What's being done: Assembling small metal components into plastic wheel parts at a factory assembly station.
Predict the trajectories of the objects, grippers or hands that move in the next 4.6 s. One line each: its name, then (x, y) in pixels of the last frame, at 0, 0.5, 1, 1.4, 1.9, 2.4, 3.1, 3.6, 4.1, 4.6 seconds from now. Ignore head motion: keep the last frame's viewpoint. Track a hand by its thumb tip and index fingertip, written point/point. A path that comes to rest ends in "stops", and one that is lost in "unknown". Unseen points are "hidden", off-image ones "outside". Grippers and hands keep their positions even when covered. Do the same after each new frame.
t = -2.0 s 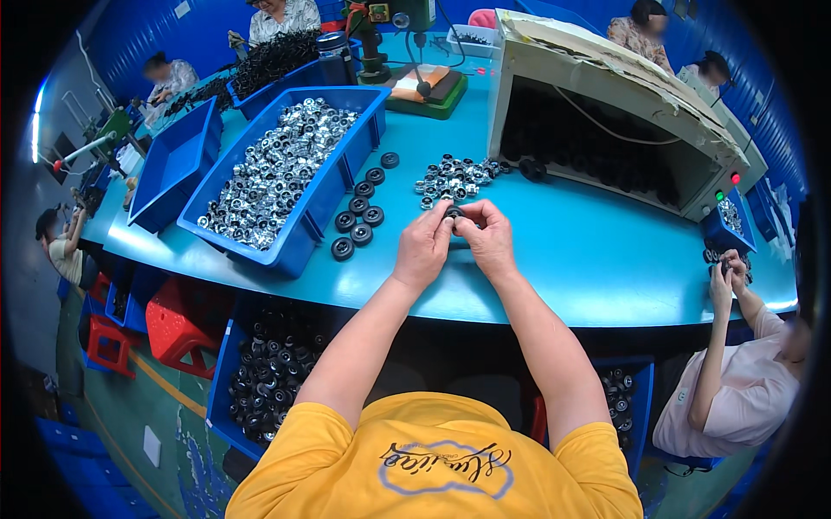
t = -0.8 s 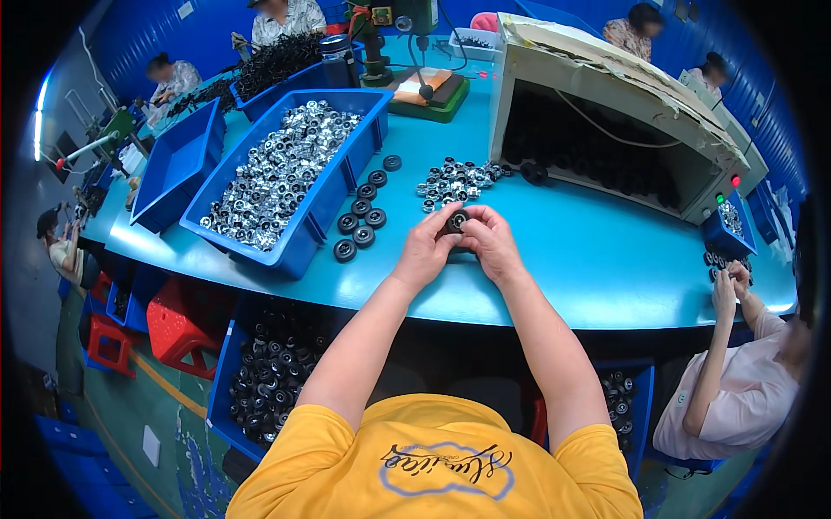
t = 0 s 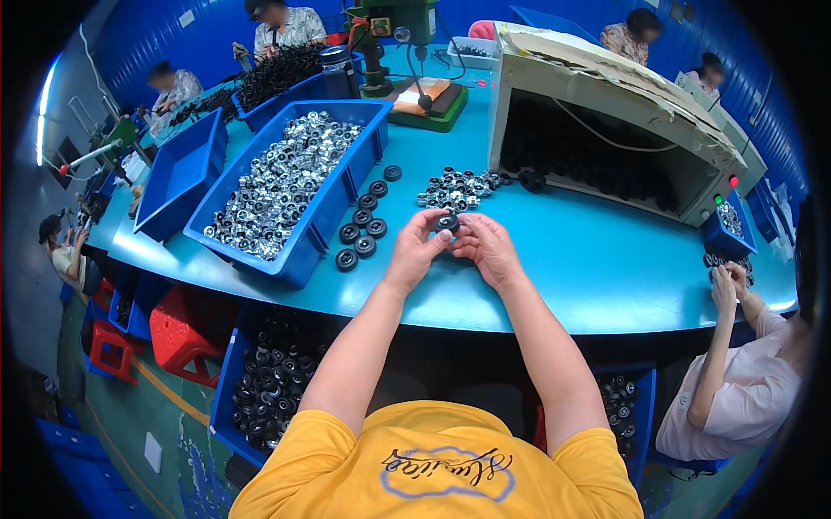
black wheel with metal hub: (447, 224) (444, 229) (403, 207) (386, 209) (386, 219) (386, 230) (382, 245) (354, 248) hidden hidden
bunch of black wheels: (360, 239) (360, 239) (360, 239) (360, 239) (325, 254) (318, 261) (292, 290) (230, 317) (202, 370) (206, 421)
left hand: (450, 235)/(448, 214) (429, 216)/(446, 222) (403, 197)/(399, 198) (375, 198)/(374, 189) (401, 233)/(390, 209) (394, 246)/(387, 219) (389, 266)/(384, 236) (344, 298)/(317, 274) (333, 322)/(326, 292) (253, 423)/(247, 412)
right hand: (465, 223)/(458, 219) (456, 228)/(452, 223) (464, 217)/(464, 218) (453, 228)/(453, 226) (453, 231)/(454, 229) (450, 235)/(452, 232) (443, 241)/(445, 232) (363, 292)/(344, 237) (352, 314)/(331, 289) (267, 388)/(247, 378)

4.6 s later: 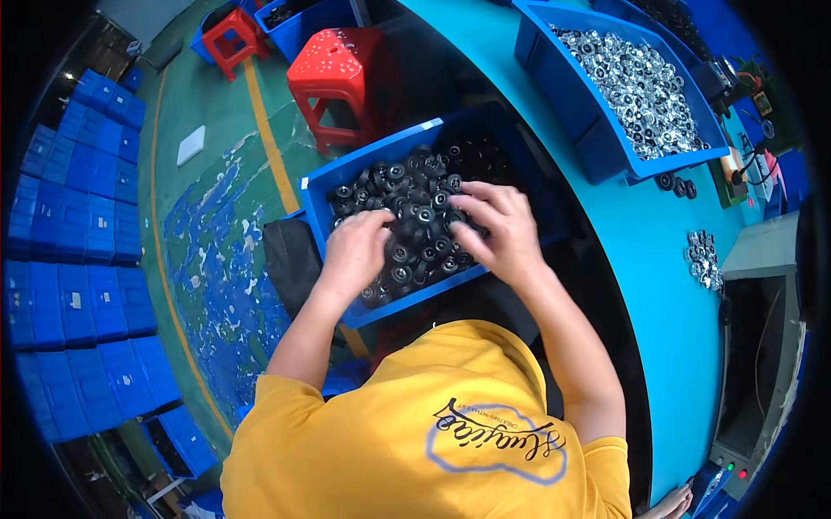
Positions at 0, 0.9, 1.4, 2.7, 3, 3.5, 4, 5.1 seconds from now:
group of three black wheels: (679, 187) (660, 178) (642, 224) hidden hidden hidden hidden hidden
left hand: (389, 233)/(396, 217) (520, 298)/(530, 296) (511, 310)/(521, 305) (571, 340)/(584, 344) (655, 118)/(667, 122) (621, 139)/(622, 132) (613, 130)/(613, 122) (625, 146)/(630, 139)
right hand: (469, 228)/(464, 201) (647, 188)/(669, 174) (636, 236)/(642, 214) (640, 323)/(645, 315) (682, 311)/(685, 307) (674, 305)/(677, 301) stops

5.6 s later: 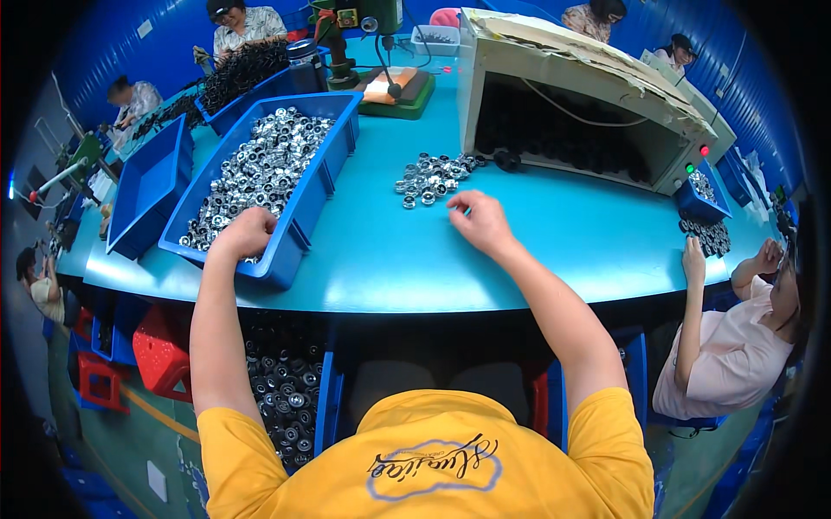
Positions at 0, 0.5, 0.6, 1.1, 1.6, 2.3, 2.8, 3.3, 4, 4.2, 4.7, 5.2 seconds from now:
black plastic wheel: (508, 160) (508, 160) (508, 160) (508, 160) (508, 160) (508, 160) (508, 160) (493, 158) (448, 188) (447, 186) stops
shiny metal hub: hidden (466, 185) (468, 182) (449, 202) (449, 205) (433, 209) (433, 209) (433, 209) hidden hidden hidden hidden
left hand: (278, 241)/(276, 234) (275, 245)/(290, 230) (272, 243)/(285, 231) (265, 211)/(261, 215) (262, 208)/(264, 210) (283, 232)/(287, 203) (273, 210)/(270, 195) (381, 173)/(383, 163) (444, 194)/(443, 198) (442, 191)/(443, 195) (440, 194)/(439, 195) (434, 188)/(438, 194)
right hand: (453, 214)/(450, 207) (465, 189)/(469, 179) (466, 184)/(470, 177) (453, 200)/(444, 195) (451, 204)/(443, 202) (445, 217)/(446, 202) (494, 177)/(494, 172) (483, 166)/(491, 163) (451, 184)/(452, 199) (452, 184)/(452, 196) (448, 193)/(449, 195) (447, 206)/(452, 197)

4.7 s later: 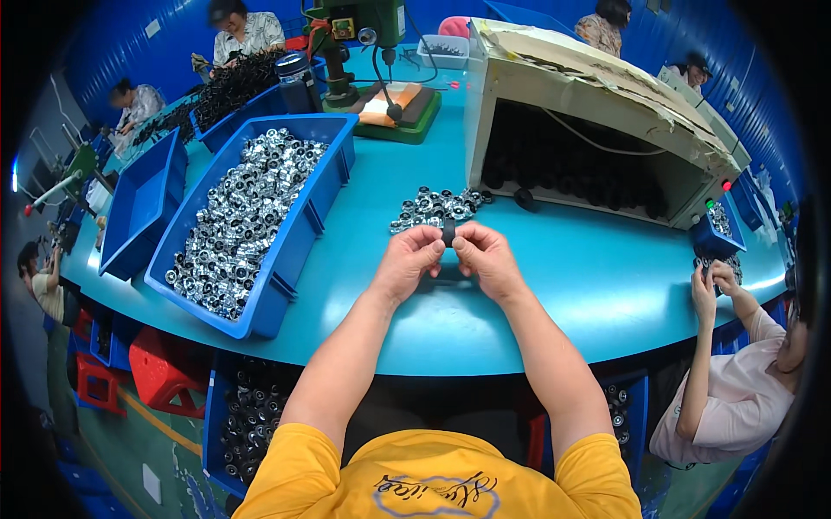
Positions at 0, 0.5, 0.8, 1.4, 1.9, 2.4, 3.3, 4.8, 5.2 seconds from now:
black plastic wheel: (448, 234) (445, 237) (444, 243) (446, 240) (444, 234) (419, 225) (434, 233) (446, 239) (448, 240)
left hand: (442, 243)/(441, 242) (436, 235)/(441, 241) (433, 233)/(437, 246) (439, 232)/(441, 244) (443, 234)/(441, 243) (406, 216)/(419, 227) (422, 224)/(435, 232) (444, 242)/(443, 226) (443, 241)/(448, 225)
right hand: (452, 242)/(453, 244) (449, 256)/(456, 246) (443, 263)/(454, 254) (445, 250)/(448, 249) (447, 243)/(449, 247) (446, 255)/(449, 247) (443, 251)/(453, 236) (451, 245)/(453, 234) (451, 244)/(455, 236)

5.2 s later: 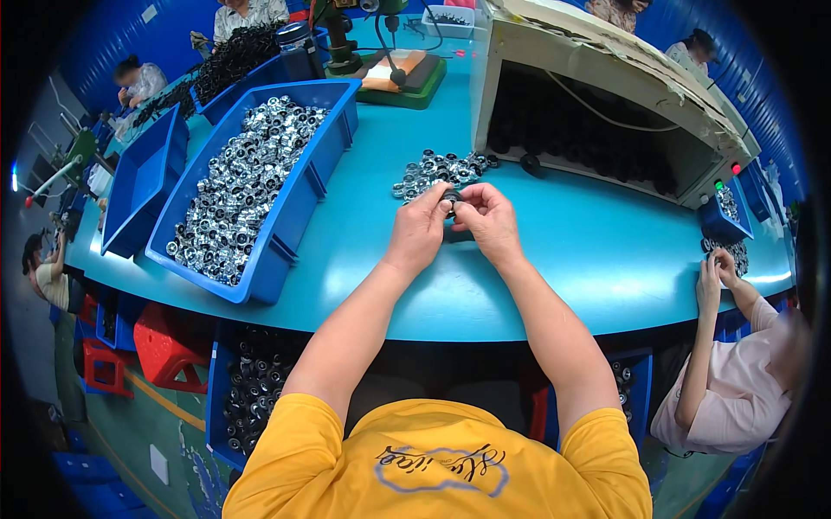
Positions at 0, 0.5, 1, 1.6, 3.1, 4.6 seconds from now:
black plastic wheel: (452, 202) (456, 202) (463, 207) (456, 202) (433, 198) hidden
left hand: (447, 203)/(452, 187) (453, 214)/(458, 184) (454, 220)/(466, 190) (461, 216)/(461, 185) (456, 216)/(449, 183) (350, 203)/(347, 196)
right hand: (455, 205)/(459, 199) (459, 201)/(464, 198) (460, 205)/(466, 202) (463, 203)/(462, 200) (466, 199)/(464, 194) (532, 167)/(538, 156)

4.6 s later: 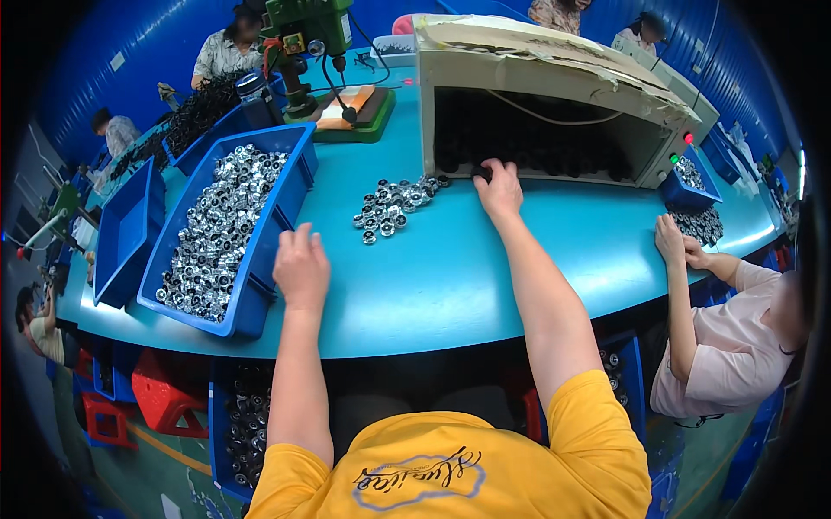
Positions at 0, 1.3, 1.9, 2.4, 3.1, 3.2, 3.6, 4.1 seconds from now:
black plastic wheel: (483, 173) (400, 223) (398, 220) (403, 218) (401, 220) (400, 221) (397, 225) (382, 216)
left hand: (315, 237)/(312, 232) (397, 225)/(400, 229) (392, 220)/(399, 220) (402, 227)/(403, 229) (393, 220)/(403, 216) (393, 220)/(404, 216) (396, 223)/(399, 230) (377, 215)/(382, 219)
right hand: (482, 180)/(487, 168) (405, 230)/(411, 225) (406, 237)/(409, 227) (404, 236)/(413, 231) (415, 223)/(409, 222) (414, 224)/(410, 221) (405, 245)/(409, 233) (430, 211)/(426, 188)

